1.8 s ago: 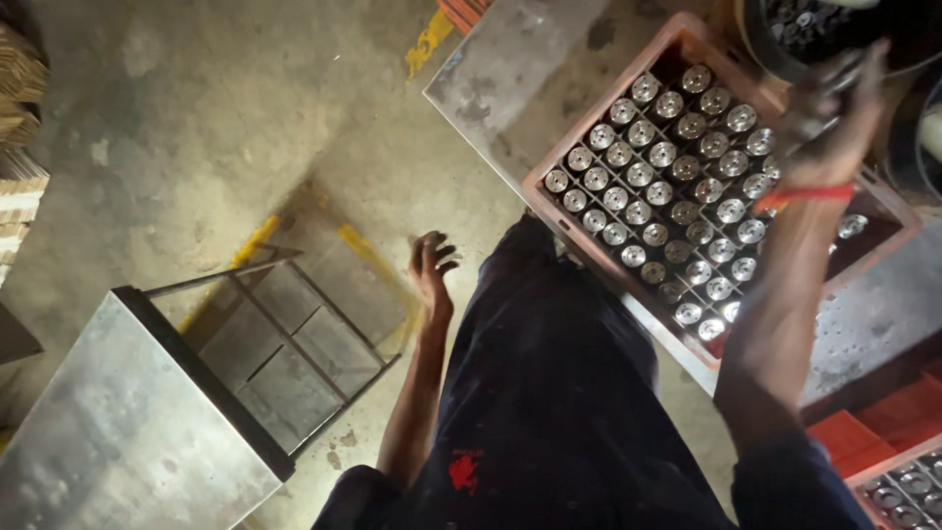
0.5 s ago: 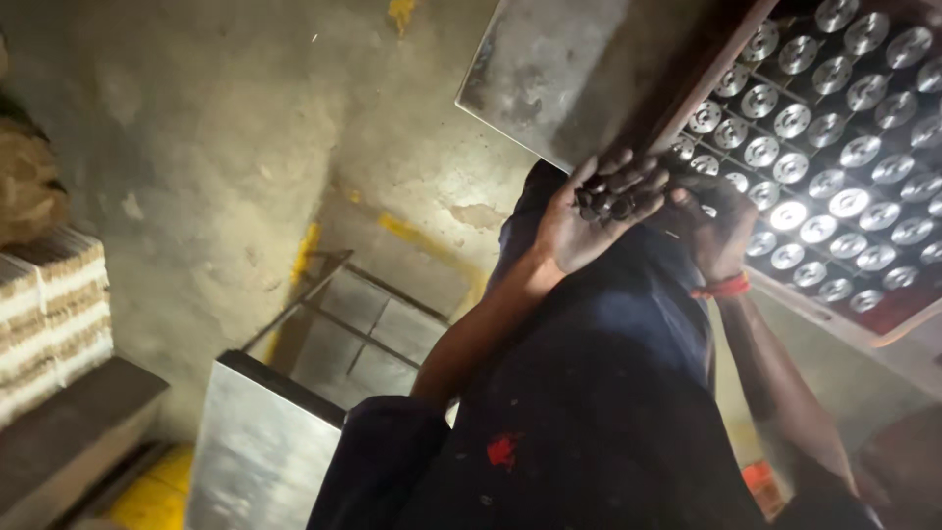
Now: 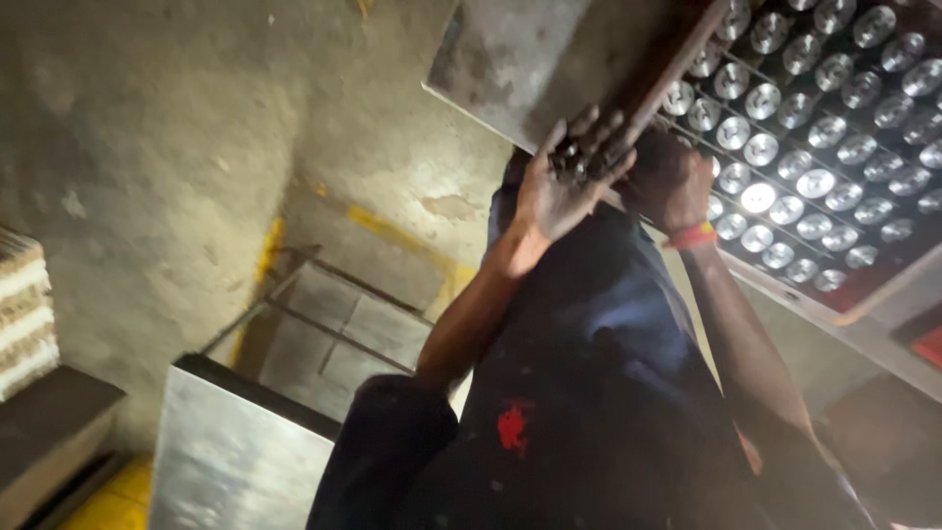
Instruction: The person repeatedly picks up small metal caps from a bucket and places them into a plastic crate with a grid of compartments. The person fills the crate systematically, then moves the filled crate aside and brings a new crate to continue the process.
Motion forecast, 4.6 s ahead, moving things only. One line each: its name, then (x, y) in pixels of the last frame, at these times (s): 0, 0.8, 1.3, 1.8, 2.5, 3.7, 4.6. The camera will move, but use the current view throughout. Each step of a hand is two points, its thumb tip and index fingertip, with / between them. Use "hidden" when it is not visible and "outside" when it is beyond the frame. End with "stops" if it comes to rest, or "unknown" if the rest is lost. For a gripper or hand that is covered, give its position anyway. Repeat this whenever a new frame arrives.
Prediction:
handful of small dark metal caps: (577, 162) (672, 166) (572, 162) (582, 142) (591, 151) (585, 141) (607, 150)
left hand: (559, 124)/(594, 108) (663, 129)/(707, 129) (546, 132)/(576, 114) (559, 105)/(603, 85) (573, 112)/(609, 99) (563, 102)/(606, 82) (592, 108)/(647, 92)
right hand: (625, 166)/(635, 147) (706, 204)/(720, 189) (660, 146)/(677, 135) (675, 135)/(690, 125) (701, 118)/(708, 114) (706, 97)/(721, 80) (637, 172)/(640, 151)

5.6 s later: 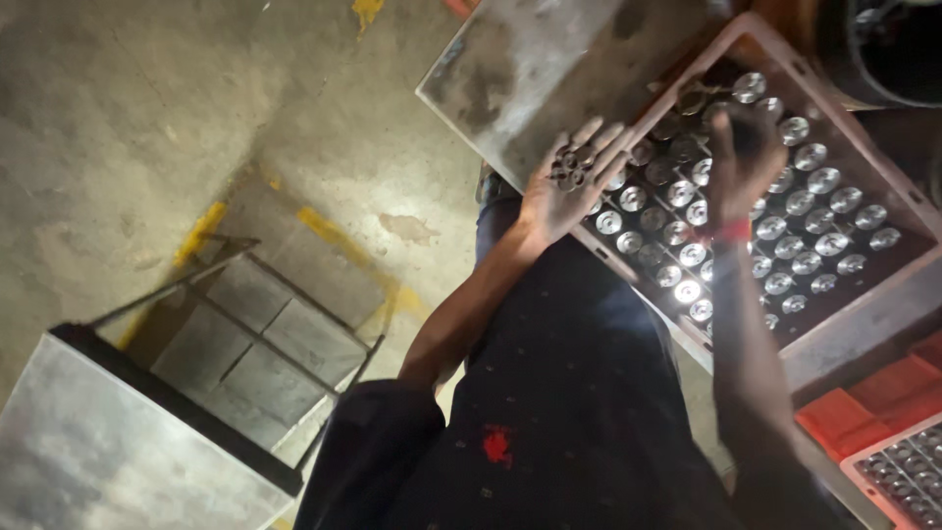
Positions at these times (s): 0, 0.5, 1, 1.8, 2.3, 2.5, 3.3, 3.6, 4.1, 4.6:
handful of small dark metal caps: (571, 168) (599, 213) (591, 207) (582, 200) (597, 225) (590, 207) (613, 183) (601, 180) (591, 163) (621, 194)
left hand: (559, 134)/(601, 122) (601, 170)/(645, 177) (589, 167)/(622, 167) (577, 157)/(627, 153) (607, 188)/(643, 194) (591, 164)/(642, 162) (614, 141)/(665, 137) (602, 138)/(652, 136) (589, 125)/(634, 113) (621, 151)/(648, 141)
right hand: (718, 112)/(718, 114) (603, 214)/(616, 193) (633, 210)/(643, 204) (646, 221)/(658, 211) (622, 229)/(638, 217) (668, 210)/(682, 208) (630, 211)/(650, 194) (688, 200)/(688, 192) (678, 160)/(681, 153) (645, 199)/(654, 179)

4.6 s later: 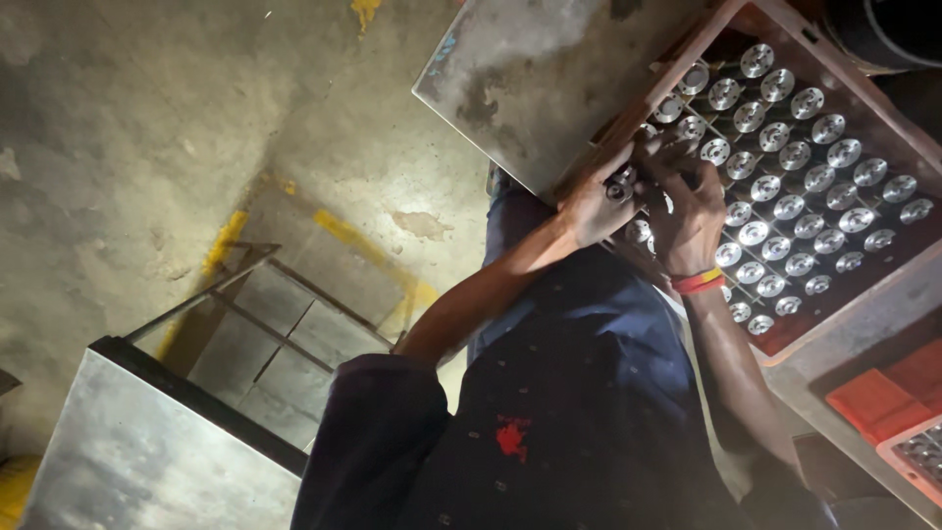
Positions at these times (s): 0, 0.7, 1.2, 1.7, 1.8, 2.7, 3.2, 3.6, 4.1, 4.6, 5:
handful of small dark metal caps: (620, 184) (590, 174) (625, 200) (617, 175) (612, 168) (622, 193) (592, 175) (610, 198) (595, 202) (598, 207) (619, 225)
left hand: (617, 140)/(644, 129) (586, 128)/(642, 119) (636, 157)/(655, 165) (620, 125)/(680, 127) (612, 120)/(668, 118) (629, 145)/(660, 148) (590, 127)/(646, 120) (610, 151)/(667, 145) (587, 156)/(637, 148) (589, 158)/(646, 157) (620, 169)/(663, 190)
right hand: (644, 188)/(653, 167) (720, 122)/(721, 123) (644, 196)/(644, 175) (740, 129)/(744, 123) (741, 116)/(754, 110) (665, 179)/(678, 164) (767, 42)/(793, 35) (613, 221)/(628, 193) (669, 232)/(682, 225) (633, 228)/(648, 217) (639, 236)/(656, 223)

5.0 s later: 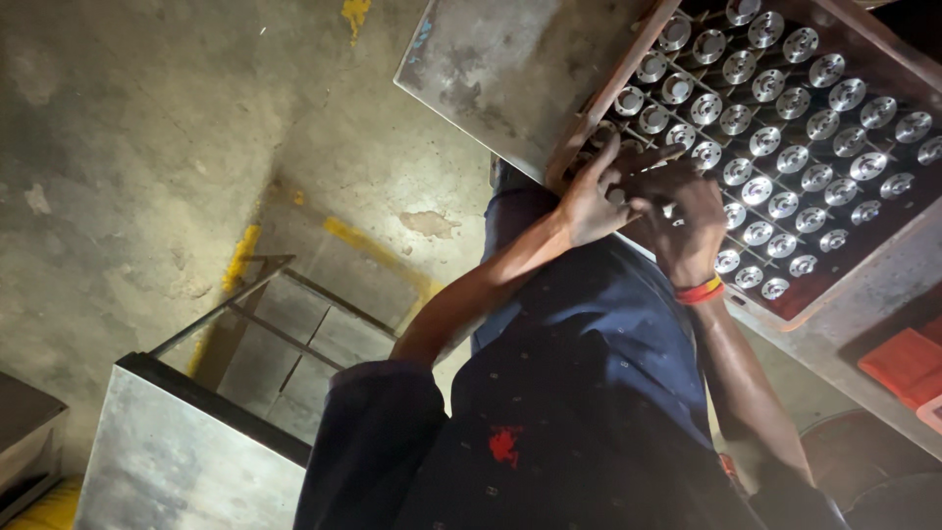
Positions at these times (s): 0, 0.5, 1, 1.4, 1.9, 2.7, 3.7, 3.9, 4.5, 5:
handful of small dark metal caps: (615, 194) (595, 168) (606, 164) (607, 157) (608, 148) hidden hidden hidden hidden hidden
left hand: (611, 135)/(658, 153) (569, 107)/(646, 105) (582, 102)/(662, 101) (608, 114)/(690, 127) (585, 103)/(647, 98) (595, 121)/(638, 127) (604, 111)/(580, 80) (598, 111)/(580, 86) (587, 106)/(569, 80) (581, 97)/(564, 75)
right hand: (633, 201)/(649, 185) (683, 182)/(708, 174) (671, 159)/(683, 151) (623, 196)/(631, 178) (696, 152)/(711, 144) (646, 162)/(662, 145) outside outside outside outside

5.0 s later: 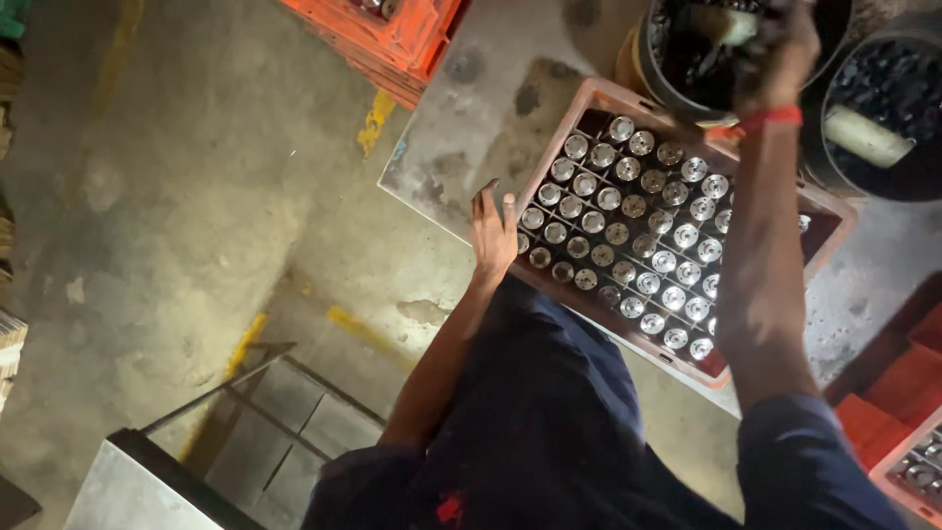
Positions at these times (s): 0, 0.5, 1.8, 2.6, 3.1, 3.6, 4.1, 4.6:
handful of small dark metal caps: (760, 53) (698, 220) (567, 255) (580, 246) (556, 256) (584, 282) (554, 279) (586, 290)
left hand: (509, 194)/(496, 178) (516, 203)/(506, 185) (557, 231)/(578, 243) (583, 225)/(585, 213) (554, 225)/(565, 233) (591, 262)/(595, 253) (564, 247)/(570, 255) (594, 262)/(600, 273)
right hand: outside (744, 186)/(711, 203) (656, 200)/(670, 191) (593, 235)/(592, 222) (644, 124)/(659, 118) (600, 278)/(603, 268) (599, 277)/(600, 265) (627, 294)/(637, 284)

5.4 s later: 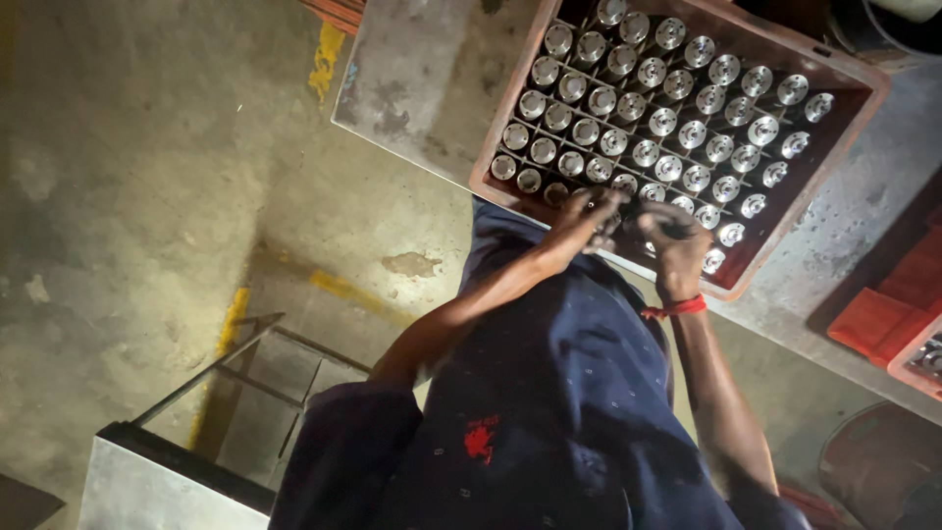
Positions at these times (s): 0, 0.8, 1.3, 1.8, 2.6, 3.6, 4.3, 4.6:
handful of small dark metal caps: (605, 224) (621, 238) (601, 227) (637, 244) (614, 223) (609, 229) (598, 225) (601, 226)
left hand: (616, 198)/(627, 201) (640, 208)/(641, 200) (621, 195)/(623, 211) (657, 213)/(656, 222) (629, 193)/(633, 214) (620, 191)/(624, 215) (615, 201)/(625, 204) (615, 203)/(624, 206)
right hand: (639, 221)/(648, 207) (629, 234)/(633, 221) (661, 243)/(671, 235) (661, 234)/(667, 226) (693, 252)/(701, 236) (752, 255)/(757, 253) (732, 265)/(729, 248) (729, 257)/(733, 246)

